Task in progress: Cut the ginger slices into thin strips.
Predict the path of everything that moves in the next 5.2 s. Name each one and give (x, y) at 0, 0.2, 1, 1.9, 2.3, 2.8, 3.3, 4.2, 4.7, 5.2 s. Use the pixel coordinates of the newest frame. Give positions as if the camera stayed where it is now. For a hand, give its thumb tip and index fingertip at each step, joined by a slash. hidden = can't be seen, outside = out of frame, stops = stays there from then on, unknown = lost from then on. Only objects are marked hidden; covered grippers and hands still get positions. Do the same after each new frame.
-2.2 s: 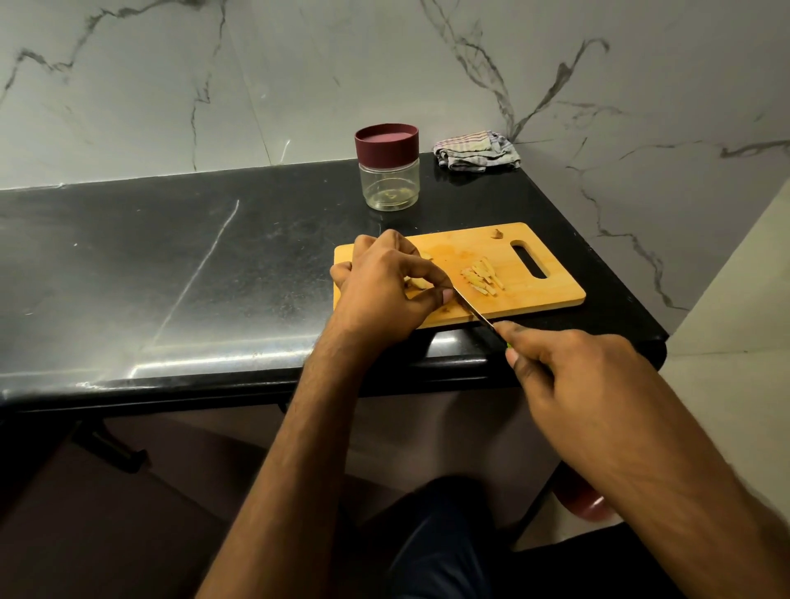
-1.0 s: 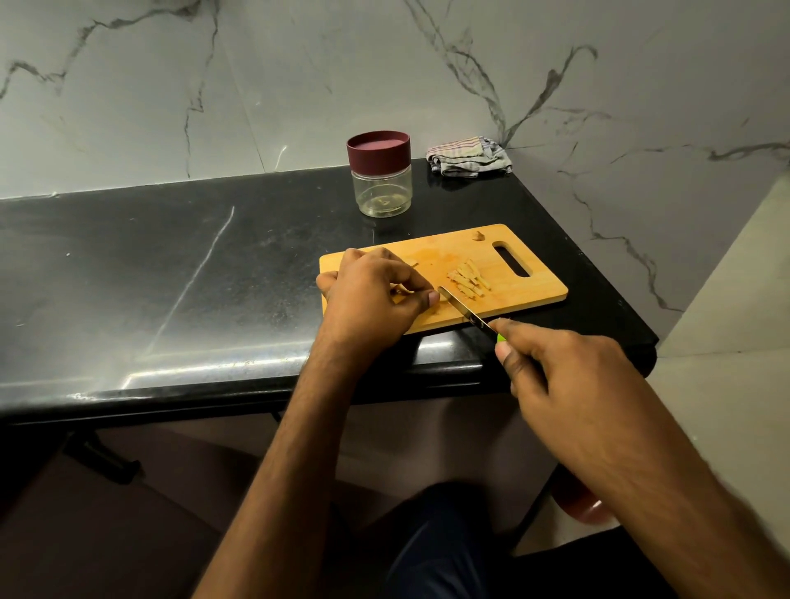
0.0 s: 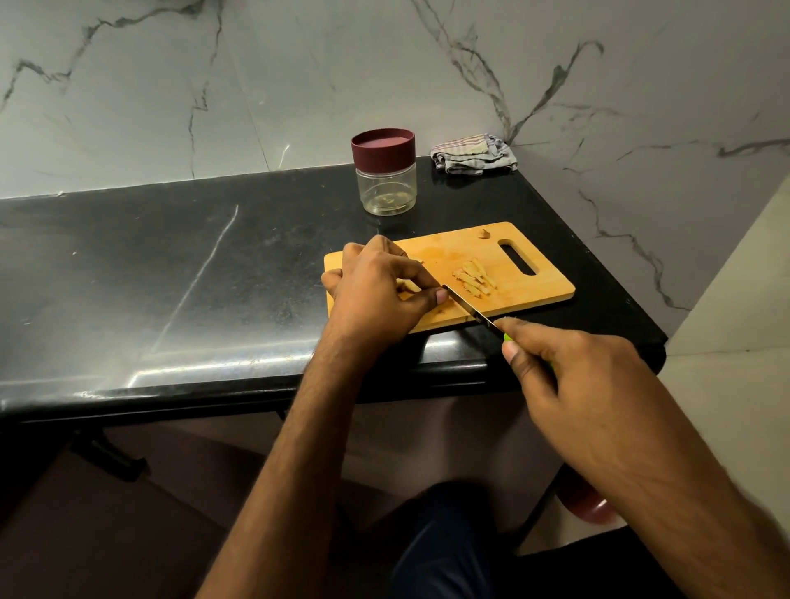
left hand: (450, 288)/(442, 288) (451, 288)/(443, 289) (450, 289)/(439, 272) (444, 285)/(442, 286) (449, 290)/(453, 282) (449, 288)/(449, 276) (447, 289)/(447, 276) (451, 287)/(447, 277) (436, 280)/(441, 283) (434, 262)/(437, 257)

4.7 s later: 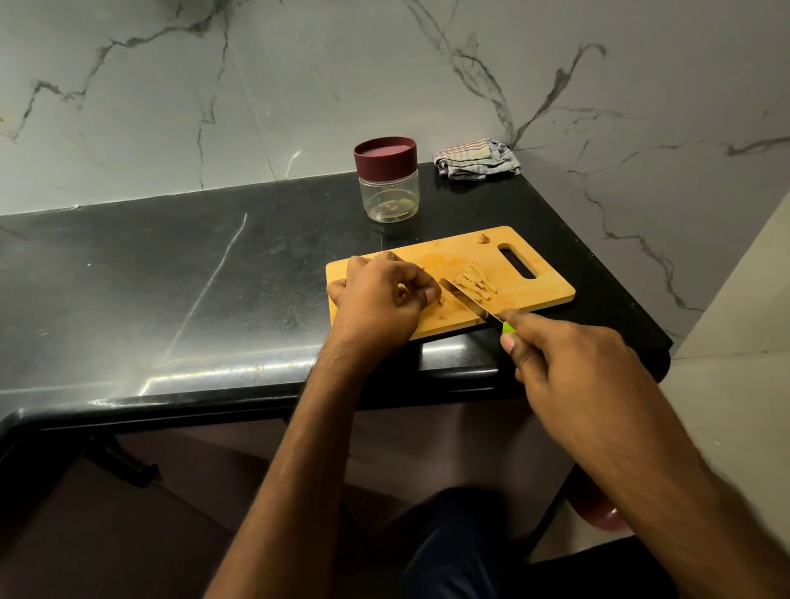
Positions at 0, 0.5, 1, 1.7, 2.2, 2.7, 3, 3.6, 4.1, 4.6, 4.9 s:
small knife with green handle: (494, 319) (492, 320) (489, 321) (499, 302) (481, 293) (465, 265) (463, 270) (463, 271) (463, 273) (464, 274) (471, 287)
oval ginger slice: hidden hidden hidden hidden hidden hidden hidden (400, 273) (395, 266) (403, 271) (423, 295)
left hand: (437, 287)/(442, 290) (435, 269)/(437, 264) (451, 279)/(467, 280) (417, 262)/(425, 260) (419, 252)/(421, 255) (399, 254)/(393, 242) (405, 266)/(394, 254) (395, 261)/(394, 254) (387, 260)/(401, 248) (396, 257)/(410, 253) (420, 280)/(425, 275)
right hand: (504, 326)/(495, 288) (498, 331)/(491, 290) (496, 337)/(489, 296) (510, 314)/(501, 279) (490, 305)/(482, 274) (477, 274)/(473, 253) (477, 275)/(474, 254) (476, 278)/(475, 256) (477, 278)/(475, 257) (477, 282)/(475, 261) (487, 301)/(483, 275)

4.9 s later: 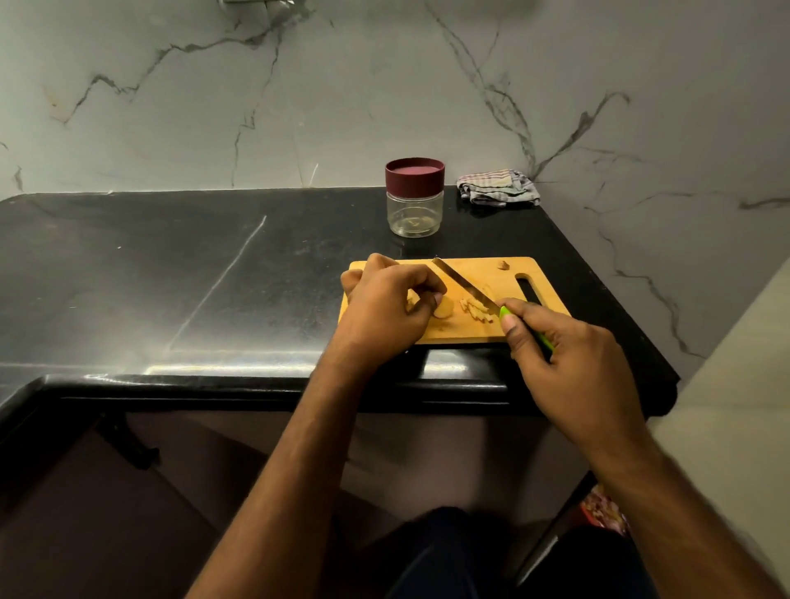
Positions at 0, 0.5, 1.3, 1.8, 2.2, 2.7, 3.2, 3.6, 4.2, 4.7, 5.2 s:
small knife with green handle: (491, 304) (490, 322) (479, 339) (479, 338) (468, 336) (482, 338) (484, 339) (481, 342) (478, 345) (482, 344) (477, 338)
left hand: (441, 293)/(446, 288) (455, 303)/(440, 296) (451, 306)/(448, 300) (451, 309)/(448, 304) (451, 311)/(447, 304) (452, 311)/(469, 298) (449, 309)/(441, 301) (449, 308)/(440, 302) (449, 308)/(440, 308) (449, 310)/(468, 299) (445, 306)/(439, 302)
right hand: (506, 317)/(503, 293) (499, 334)/(498, 309) (488, 350)/(482, 319) (490, 360)/(481, 328) (474, 349)/(466, 316) (488, 347)/(483, 307) (490, 350)/(481, 319) (490, 352)/(481, 315) (487, 352)/(476, 323) (484, 347)/(484, 305) (484, 344)/(477, 318)

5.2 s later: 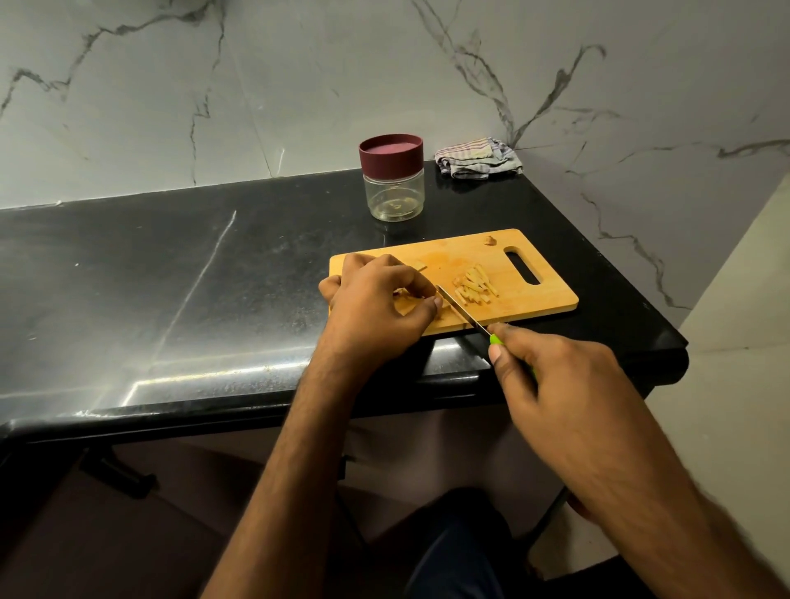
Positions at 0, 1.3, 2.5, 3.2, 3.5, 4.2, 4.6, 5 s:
left hand: (442, 295)/(434, 291) (444, 297)/(460, 269) (439, 289)/(433, 278) (430, 292)/(426, 290) (434, 300)/(427, 297) (435, 298)/(431, 301) (431, 294)/(429, 293) (431, 299)/(456, 288)
right hand: (492, 335)/(480, 306) (491, 337)/(485, 296) (491, 341)/(488, 294) (487, 335)/(476, 299) (488, 342)/(477, 305) (475, 329)/(466, 307) (490, 337)/(484, 293) (483, 341)/(480, 294)

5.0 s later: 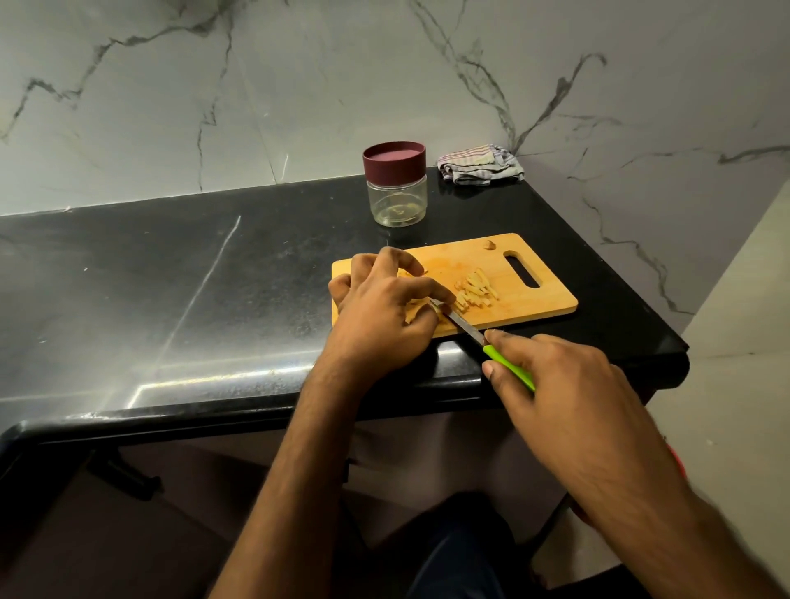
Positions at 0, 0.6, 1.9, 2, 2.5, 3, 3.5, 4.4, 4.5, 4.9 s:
small knife with green handle: (480, 340) (477, 335) (474, 340) (476, 336) (473, 343) (476, 341) (478, 342) (472, 340) (465, 333) (479, 344)
left hand: (434, 303)/(458, 293) (436, 299)/(430, 298) (435, 302)/(459, 288) (427, 297)/(446, 280) (436, 301)/(430, 304) (437, 301)/(428, 307) (432, 302)/(460, 297) (436, 302)/(429, 304) (437, 301)/(430, 306) (437, 302)/(427, 295)
right hand: (484, 344)/(481, 299) (482, 345)/(470, 307) (479, 348)/(472, 299) (482, 345)/(472, 299) (480, 349)/(467, 313) (485, 341)/(475, 296) (479, 350)/(477, 299) (479, 348)/(464, 311) (470, 337)/(459, 306) (492, 351)/(479, 304)

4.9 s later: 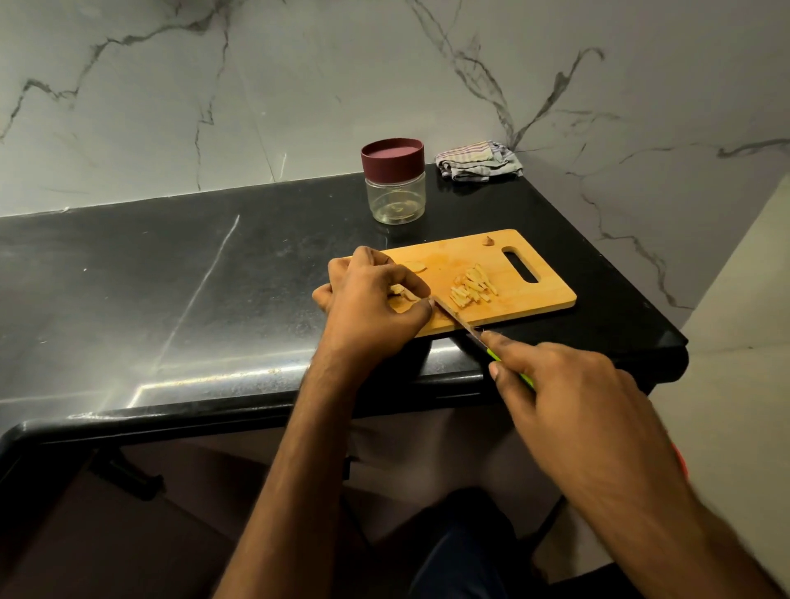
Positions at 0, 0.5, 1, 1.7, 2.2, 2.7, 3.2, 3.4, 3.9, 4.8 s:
small knife with green handle: (479, 340) (478, 338) (472, 336) (476, 339) (459, 327) (479, 338) (475, 337) (469, 333) (473, 333) (502, 313)
oval ginger slice: (433, 304) (431, 303) (430, 303) (430, 304) (429, 305) (430, 302) (421, 289) (418, 283) (432, 301) hidden
left hand: (436, 298)/(427, 292) (433, 299)/(455, 289) (429, 297)/(426, 295) (431, 297)/(428, 296) (433, 298)/(427, 297) (428, 295)/(430, 287) (419, 296)/(453, 279) (422, 280)/(423, 282) (434, 292)/(432, 291) (420, 274)/(422, 274)
right hand: (492, 346)/(479, 300) (482, 348)/(477, 296) (481, 344)/(467, 312) (487, 346)/(469, 309) (463, 328)/(455, 308) (482, 342)/(478, 293) (481, 341)/(476, 294) (474, 337)/(466, 299) (483, 342)/(473, 306) (508, 329)/(502, 288)

